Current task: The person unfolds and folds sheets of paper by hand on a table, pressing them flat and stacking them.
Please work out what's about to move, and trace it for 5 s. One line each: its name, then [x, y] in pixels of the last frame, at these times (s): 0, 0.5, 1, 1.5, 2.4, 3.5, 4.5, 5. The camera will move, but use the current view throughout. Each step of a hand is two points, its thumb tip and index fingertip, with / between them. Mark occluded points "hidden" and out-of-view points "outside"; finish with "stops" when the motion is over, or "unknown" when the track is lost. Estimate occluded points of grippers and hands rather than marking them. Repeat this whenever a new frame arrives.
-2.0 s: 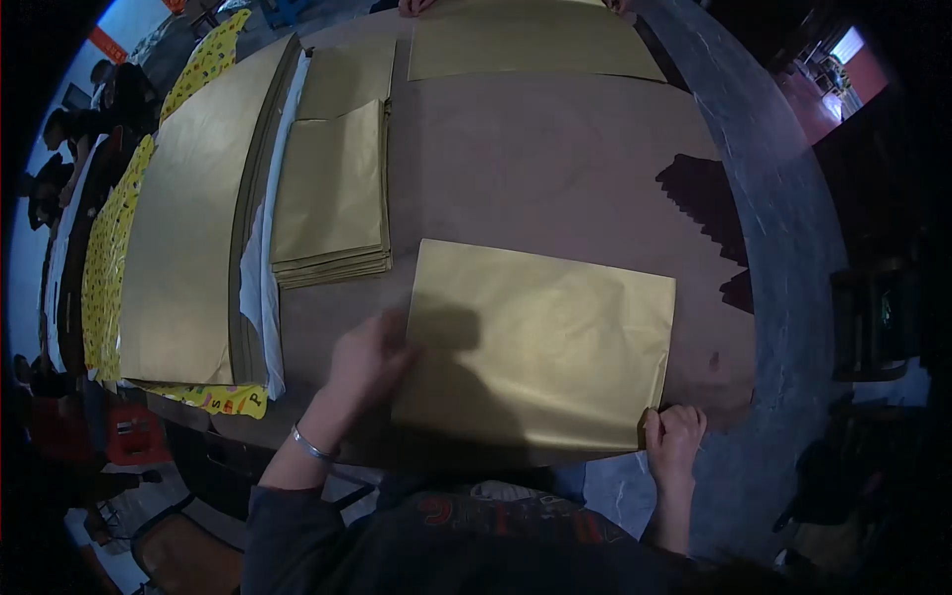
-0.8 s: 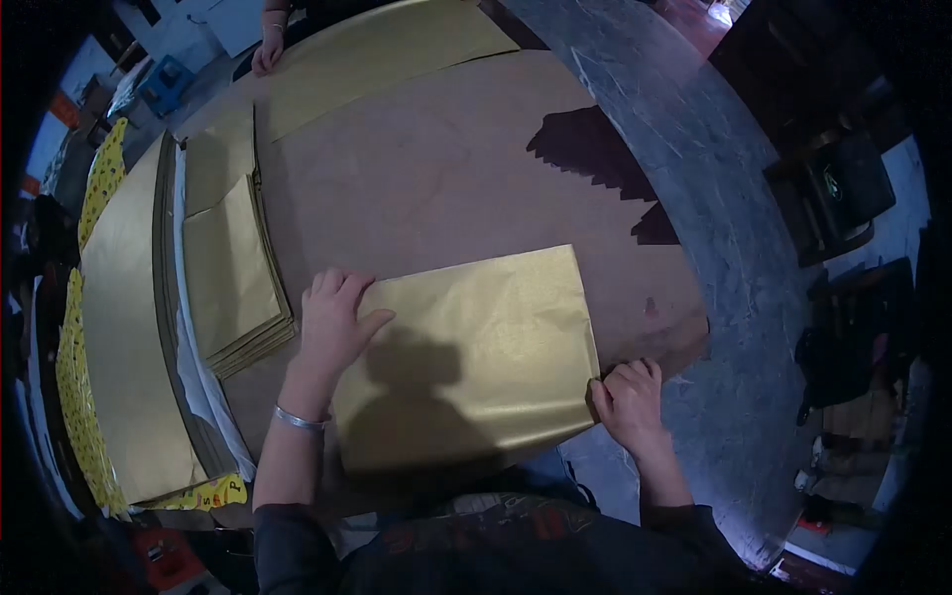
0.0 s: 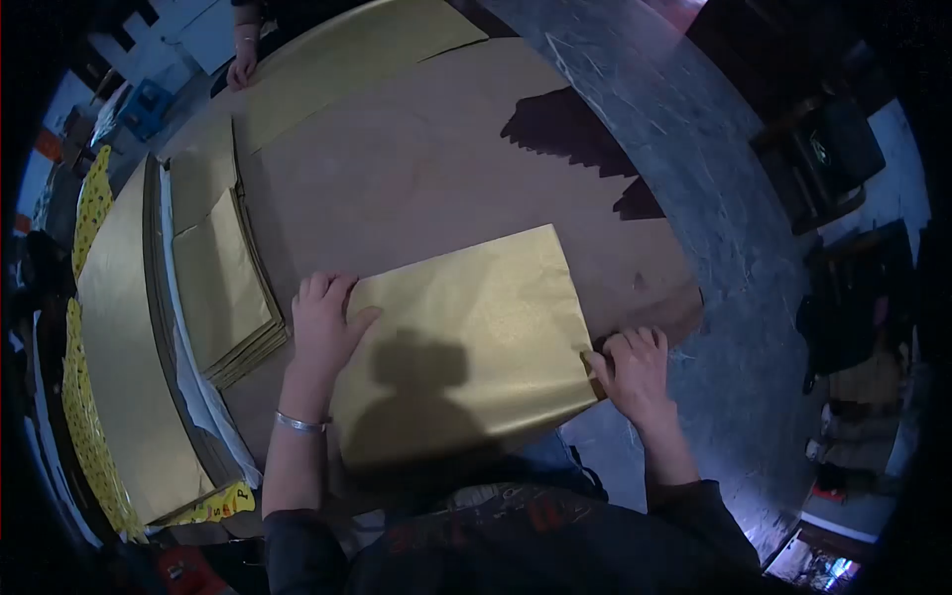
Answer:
folded gold paper sheet: [467, 345] [473, 350] [464, 354] [443, 360] [435, 367] [459, 352] [473, 354] [457, 359]
left hand: [373, 314]/[352, 280] [374, 313]/[353, 282] [385, 309]/[364, 277] [441, 307]/[404, 269] [430, 464]/[435, 422] [432, 420]/[420, 381] [415, 417]/[408, 383] [417, 416]/[407, 381]
right hand: [598, 353]/[612, 355] [414, 318]/[426, 263] [521, 284]/[541, 232] unknown

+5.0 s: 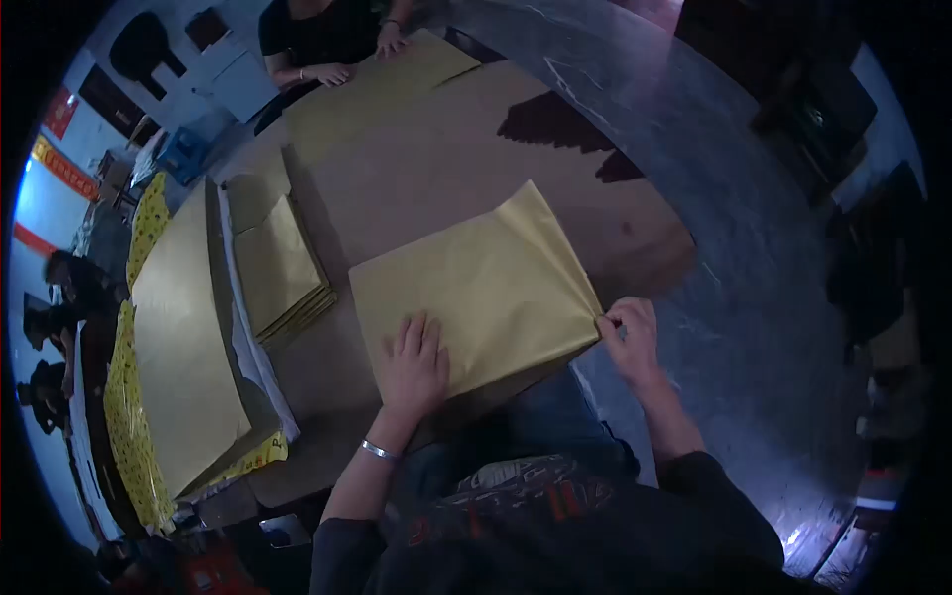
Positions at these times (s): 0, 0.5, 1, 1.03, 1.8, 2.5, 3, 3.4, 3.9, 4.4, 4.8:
folded gold paper sheet: [473, 295] [469, 303] [478, 293] [478, 295] [467, 308] [474, 308] [467, 309] [481, 361] [456, 401] [417, 315] [466, 339]
left hand: [442, 354]/[433, 321] [443, 354]/[434, 323] [445, 356]/[435, 323] [444, 355]/[434, 322] [410, 353]/[383, 319] [400, 288]/[376, 264] [559, 370]/[563, 329] [509, 432]/[520, 409] [427, 463]/[427, 454] [324, 315]/[321, 293] [407, 397]/[416, 373]
right hand: [602, 322]/[610, 321] [599, 315]/[604, 313] [458, 360]/[465, 315] [461, 362]/[466, 316] [576, 286]/[588, 234] [531, 226]/[541, 192] [533, 213]/[540, 205] [626, 253]/[626, 230] [522, 359]/[501, 346] [503, 241]/[479, 230] [547, 316]/[528, 307]

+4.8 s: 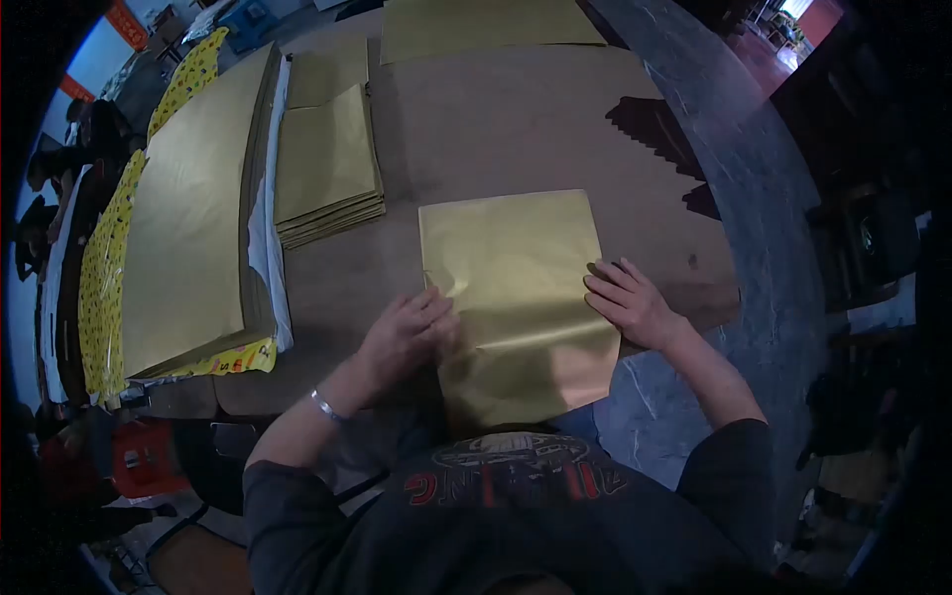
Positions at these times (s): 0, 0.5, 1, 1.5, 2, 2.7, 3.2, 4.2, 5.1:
folded gold paper sheet: [521, 305] [522, 321] [513, 253] [510, 253] [507, 253] [508, 249] [510, 249] [514, 252] [503, 255]
left hand: [433, 344]/[455, 322] [433, 362]/[447, 348] [429, 290]/[421, 288] [430, 303]/[415, 286] [426, 275]/[418, 255] [426, 260]/[424, 240] [424, 261]/[424, 247] [425, 262]/[427, 242] [471, 239]/[450, 197]
right hand: [606, 312]/[592, 297] [605, 332]/[595, 316] [600, 266]/[606, 281] [600, 268]/[604, 265] [597, 275]/[600, 262] [593, 270]/[595, 267] [591, 274]/[594, 272] [451, 282]/[454, 236] [531, 244]/[547, 202]

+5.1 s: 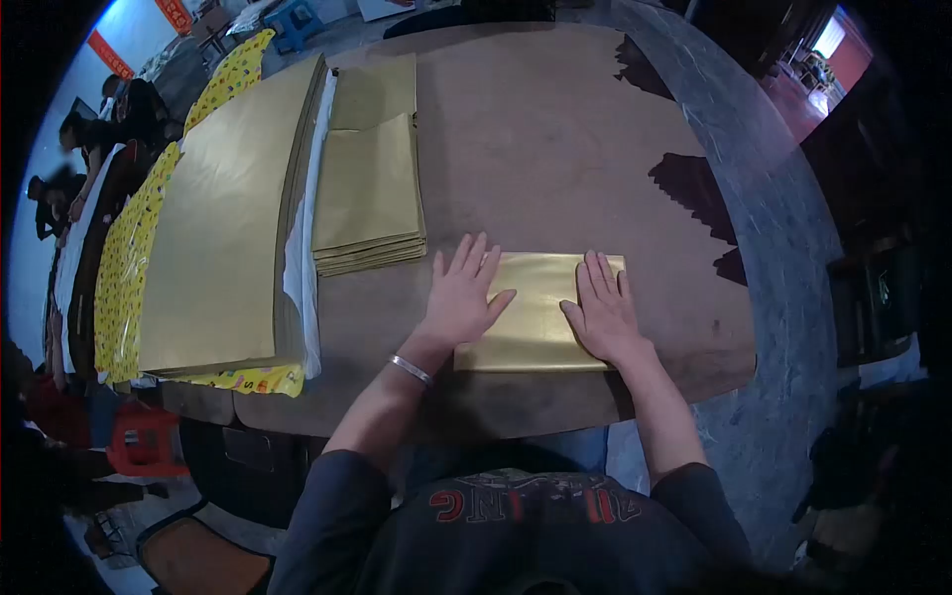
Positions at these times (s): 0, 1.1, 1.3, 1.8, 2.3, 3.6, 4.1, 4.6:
left hand: [510, 293]/[492, 247] [546, 342]/[536, 298] [500, 344]/[489, 300] [497, 343]/[488, 300] [488, 378]/[480, 330] [468, 357]/[475, 343] [486, 306]/[480, 286] [524, 330]/[514, 321]

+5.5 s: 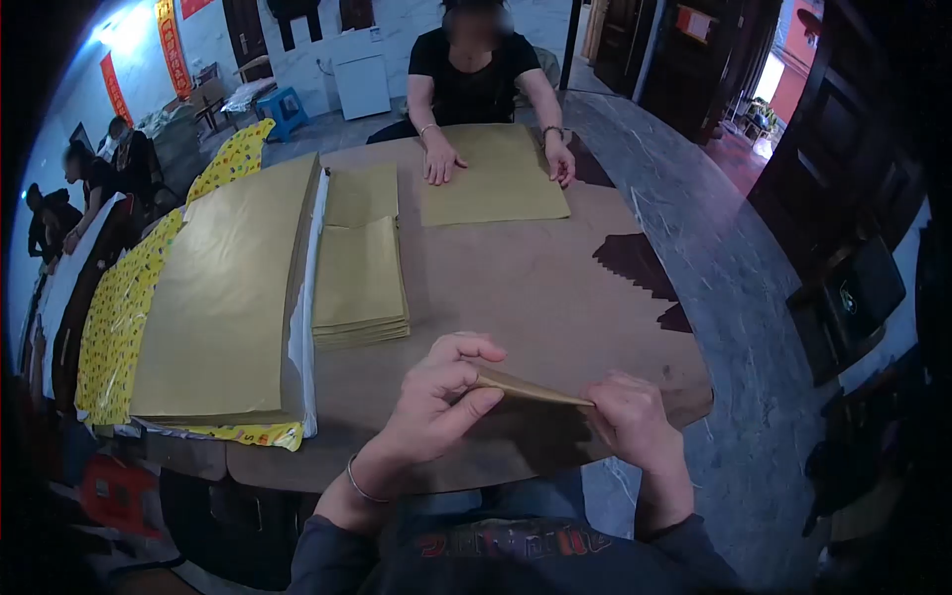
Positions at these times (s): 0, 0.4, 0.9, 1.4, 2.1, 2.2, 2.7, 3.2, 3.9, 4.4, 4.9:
folded gold paper sheet: [528, 391] [522, 395] [516, 401] [477, 391] [521, 363] [520, 362] [521, 359] [523, 362] [524, 366] [523, 365] [513, 370]
left hand: [497, 397]/[486, 399] [485, 402]/[471, 397] [474, 395]/[456, 372] [455, 274]/[436, 251] [513, 409]/[508, 379] [514, 409]/[509, 378] [515, 409]/[512, 376] [520, 347]/[520, 318] [514, 335]/[496, 301] [489, 305]/[479, 300] [492, 298]/[486, 297]
right hand: [590, 404]/[592, 398] [580, 414]/[584, 408] [572, 421]/[581, 416] [541, 390]/[558, 392] [577, 347]/[589, 341] [574, 336]/[583, 327] [505, 351]/[511, 313] [522, 322]/[529, 290] [519, 317]/[535, 290] [540, 298]/[549, 290] [539, 284]/[551, 294]

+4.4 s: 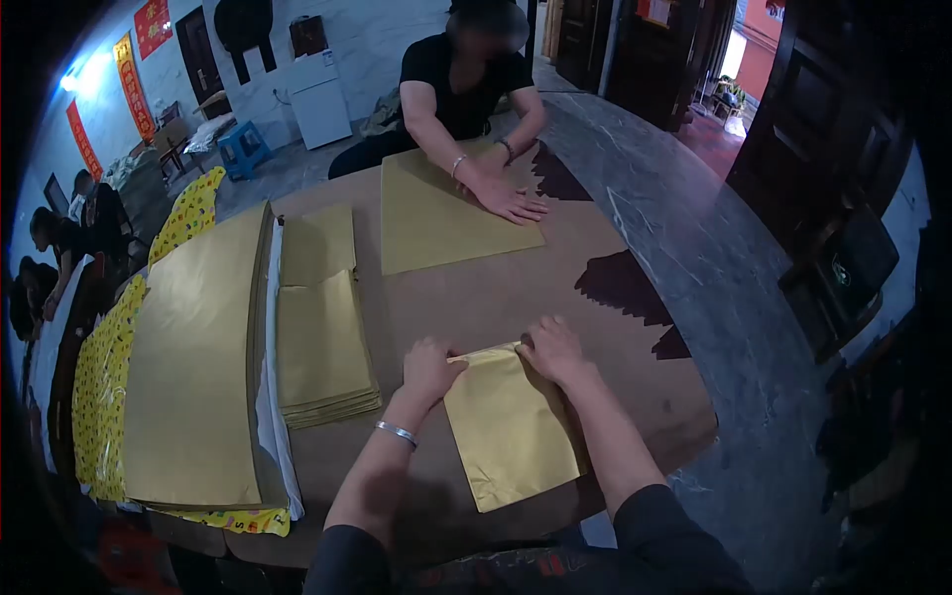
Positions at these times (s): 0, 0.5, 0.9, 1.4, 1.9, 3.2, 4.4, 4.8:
folded gold paper sheet: [510, 424] [499, 432] [499, 435] [494, 435] [493, 434] [493, 443] [507, 408] [508, 391]
left hand: [464, 364]/[453, 358] [466, 358]/[460, 356] [456, 369]/[453, 357] [451, 365]/[448, 356] [454, 363]/[445, 350] [450, 373]/[448, 367] [471, 404]/[459, 395] [452, 398]/[445, 387]
right hand: [521, 348]/[531, 336] [518, 334]/[533, 340] [518, 337]/[533, 350] [521, 351]/[528, 351] [522, 355]/[525, 348] [481, 387]/[481, 343] [570, 364]/[577, 360] [586, 351]/[589, 347]

